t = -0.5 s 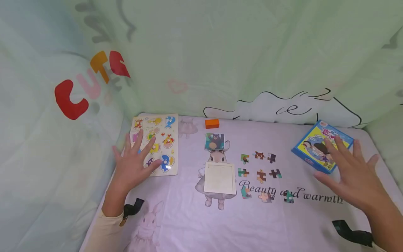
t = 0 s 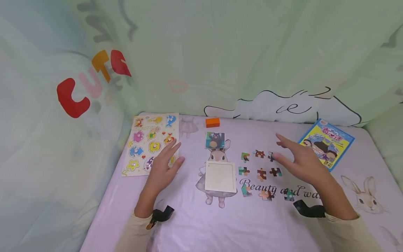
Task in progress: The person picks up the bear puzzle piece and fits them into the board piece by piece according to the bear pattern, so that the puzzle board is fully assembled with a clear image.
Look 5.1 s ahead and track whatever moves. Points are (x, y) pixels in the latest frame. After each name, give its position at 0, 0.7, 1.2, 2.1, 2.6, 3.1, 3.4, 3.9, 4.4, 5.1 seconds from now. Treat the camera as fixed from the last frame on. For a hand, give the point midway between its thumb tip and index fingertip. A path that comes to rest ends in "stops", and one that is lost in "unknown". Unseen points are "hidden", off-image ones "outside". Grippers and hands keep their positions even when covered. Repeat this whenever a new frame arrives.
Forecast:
green corner jigsaw piece: (245, 157) (245, 157) (245, 156) (245, 156) (237, 158) (221, 164) (217, 166) (212, 167) stops
left hand: (192, 151) (218, 162) stops
right hand: (283, 145) (258, 153) (254, 155) (254, 156) (246, 156) (233, 161) (228, 162) (224, 164) (223, 163) (227, 163)

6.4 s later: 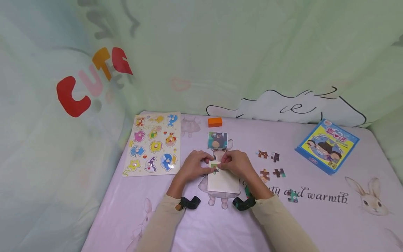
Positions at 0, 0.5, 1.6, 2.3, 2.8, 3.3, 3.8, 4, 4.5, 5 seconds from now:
brown bear-face jigsaw piece: (263, 155) (263, 155) (263, 155) (262, 153) (262, 154) (262, 154) (257, 156) (249, 157) (232, 162) (224, 164)
right hand: (230, 165) (230, 161) (230, 158) (270, 152) (274, 154) (274, 154) (270, 155) (263, 156) (245, 159) (236, 161)

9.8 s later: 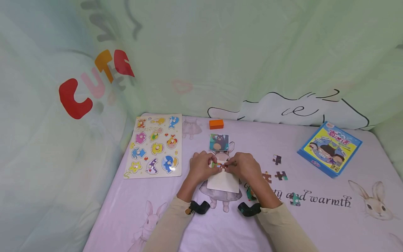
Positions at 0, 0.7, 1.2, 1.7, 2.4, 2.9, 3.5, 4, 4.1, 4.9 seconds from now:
dark purple corner jigsaw piece: (277, 160) (277, 160) (277, 160) (277, 160) (277, 161) (277, 159) (278, 159) (275, 157) (273, 156) (266, 159)
right hand: (235, 167) (235, 167) (235, 167) (248, 158) (285, 155) (286, 160) (286, 159) (282, 159) (280, 158) (272, 158)

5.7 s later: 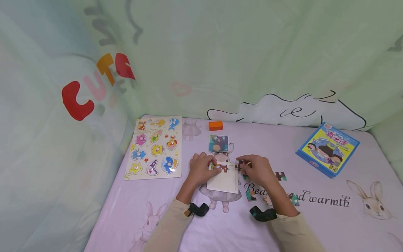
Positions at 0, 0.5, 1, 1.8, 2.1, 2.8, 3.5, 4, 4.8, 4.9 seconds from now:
dark purple corner jigsaw piece: (240, 165) (231, 168) stops
left hand: (227, 168) (227, 168) (227, 167) (227, 167) (232, 167) (235, 168) stops
right hand: (248, 162) (242, 166) (242, 166) (241, 167) (242, 167) (240, 170) stops

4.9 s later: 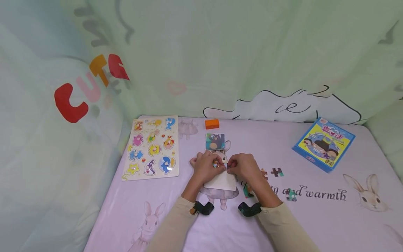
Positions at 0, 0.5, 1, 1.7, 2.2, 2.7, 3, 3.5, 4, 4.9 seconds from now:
teal and green edge jigsaw piece: hidden hidden hidden (243, 174) (245, 173) (245, 173) (245, 172) (240, 168) (227, 166) (213, 172)
left hand: (232, 165) (232, 164) (231, 163) (221, 161) stops
right hand: (237, 168) (237, 167) (238, 164) (244, 160) (256, 169) (257, 172) (255, 172) (251, 167) (239, 165) (225, 169)

